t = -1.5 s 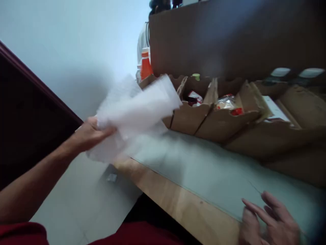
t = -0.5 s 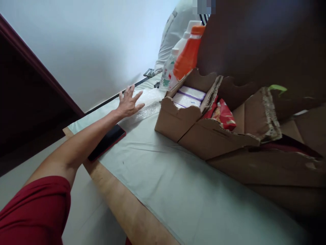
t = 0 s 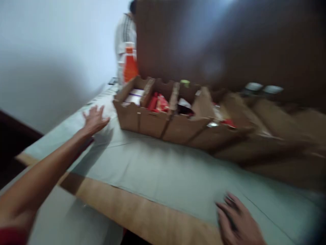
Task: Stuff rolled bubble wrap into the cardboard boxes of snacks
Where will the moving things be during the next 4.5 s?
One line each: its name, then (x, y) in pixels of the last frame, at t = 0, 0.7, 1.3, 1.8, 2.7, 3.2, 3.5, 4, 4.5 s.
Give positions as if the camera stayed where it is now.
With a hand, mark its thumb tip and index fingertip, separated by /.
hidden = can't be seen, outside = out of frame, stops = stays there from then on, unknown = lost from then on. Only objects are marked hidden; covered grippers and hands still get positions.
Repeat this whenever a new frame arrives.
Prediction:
cardboard box of red snack packets: hidden outside outside hidden (325, 205) (322, 210) (318, 215) outside (305, 199)
left hand: (113, 119)/(106, 111) (203, 197)/(201, 179) (203, 197)/(200, 179) (203, 196)/(199, 177) (248, 212)/(238, 177) (240, 214)/(239, 186) (241, 219)/(244, 196) outside/(260, 204) (239, 231)/(251, 201)
right hand: (218, 211)/(215, 205) outside/(299, 231) outside unknown

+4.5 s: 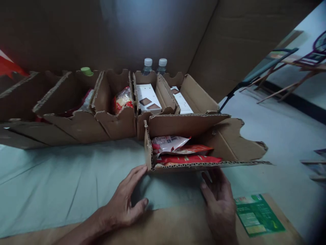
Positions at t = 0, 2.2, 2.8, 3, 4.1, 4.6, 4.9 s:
cardboard box of red snack packets: (196, 144) (189, 138) stops
small bubble wrap sheet: hidden (66, 174) (110, 191) (111, 188) (106, 196) (107, 204) (103, 198)
left hand: (144, 198)/(147, 168) (61, 216)/(67, 214) (89, 242)/(92, 213) (91, 218)/(94, 197) (90, 213)/(95, 200) (92, 212)/(97, 199) (81, 216)/(83, 202)
right hand: (202, 179)/(214, 165) (118, 214)/(109, 201) (120, 218)/(116, 213) (122, 215)/(121, 202) (112, 223)/(106, 215) (113, 222)/(109, 212) (111, 209)/(107, 202)

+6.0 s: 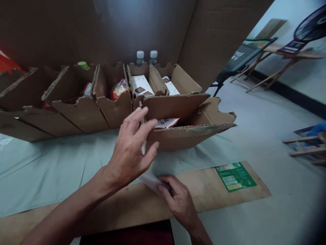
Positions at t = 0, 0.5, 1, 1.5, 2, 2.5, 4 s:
cardboard box of red snack packets: (183, 124) (186, 133) (176, 126) (178, 125) (181, 125) (180, 130) (220, 159)
small bubble wrap sheet: (152, 182) (155, 188) (234, 120) (201, 122) (184, 123) stops
left hand: (153, 144)/(159, 130) (165, 154)/(166, 145) (154, 152)/(143, 136) (153, 150)/(142, 127) (153, 150)/(142, 127) (153, 163)/(143, 139) (159, 209)/(164, 187)
right hand: (160, 185)/(157, 183) (162, 187)/(157, 185) (252, 126)/(249, 116) (174, 127)/(187, 126) (267, 98)/(256, 94) (190, 154)/(193, 144) (227, 186)/(219, 176)

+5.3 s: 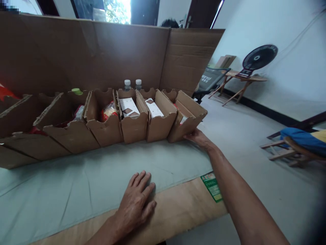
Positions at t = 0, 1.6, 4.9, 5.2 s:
cardboard box of red snack packets: (186, 117) (174, 109) stops
cardboard box with white carton: (159, 114) (204, 181) (126, 138) (126, 138)
small bubble wrap sheet: hidden hidden outside (39, 200)
left hand: (151, 201)/(155, 186) (161, 187)/(154, 156) outside outside/(54, 244)
right hand: (183, 135)/(183, 127) (222, 219)/(226, 200) (94, 194)/(85, 185) (77, 222)/(47, 221)

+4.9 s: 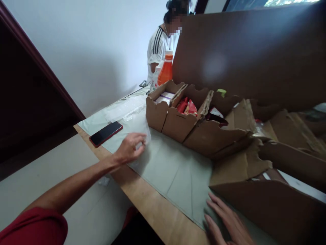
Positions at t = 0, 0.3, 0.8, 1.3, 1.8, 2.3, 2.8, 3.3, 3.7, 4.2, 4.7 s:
cardboard box with white carton: (273, 191) (273, 191) (273, 191) (273, 191) (273, 191) (273, 191) (273, 191) (273, 191) (273, 191) (273, 191) (316, 215)
small bubble wrap sheet: (140, 131) (174, 177) (182, 193) (181, 195) (181, 196) (181, 204) (190, 227) outside outside hidden hidden
left hand: (142, 144)/(144, 145) (175, 224)/(181, 230) (166, 213)/(173, 193) (167, 220)/(174, 202) (169, 209)/(174, 198) (170, 201)/(172, 189) (195, 239)/(194, 227) outside/(234, 222) (216, 224)/(220, 219) (216, 225)/(222, 225) (260, 220)/(241, 176)
right hand: (207, 215)/(204, 198) (194, 229)/(183, 206) (198, 228)/(196, 215) (188, 227)/(178, 223) (186, 227)/(180, 218) (186, 225)/(181, 211) outside/(211, 242) outside outside outside outside

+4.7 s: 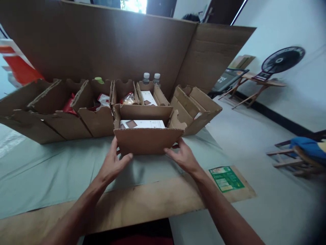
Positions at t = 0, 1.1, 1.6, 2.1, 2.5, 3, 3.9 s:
cardboard box with white carton: (147, 131) (133, 161) (163, 161) (200, 140) (183, 120) (177, 112) (180, 105)
cardboard box with white carton: (151, 95) (151, 95) (151, 95) (151, 95) (151, 95) (151, 95) (172, 142)
left hand: (130, 152)/(122, 133) (109, 185)/(100, 167) (136, 182)/(132, 164) (156, 183)/(159, 164) (155, 184)/(162, 168) (155, 184)/(162, 175) (134, 156)/(126, 141)
right hand: (167, 148)/(169, 139) (163, 189)/(170, 160) (185, 182)/(189, 163) (184, 166)/(219, 160) (172, 140)/(199, 135) (164, 140)/(172, 128) (192, 169)/(187, 163)

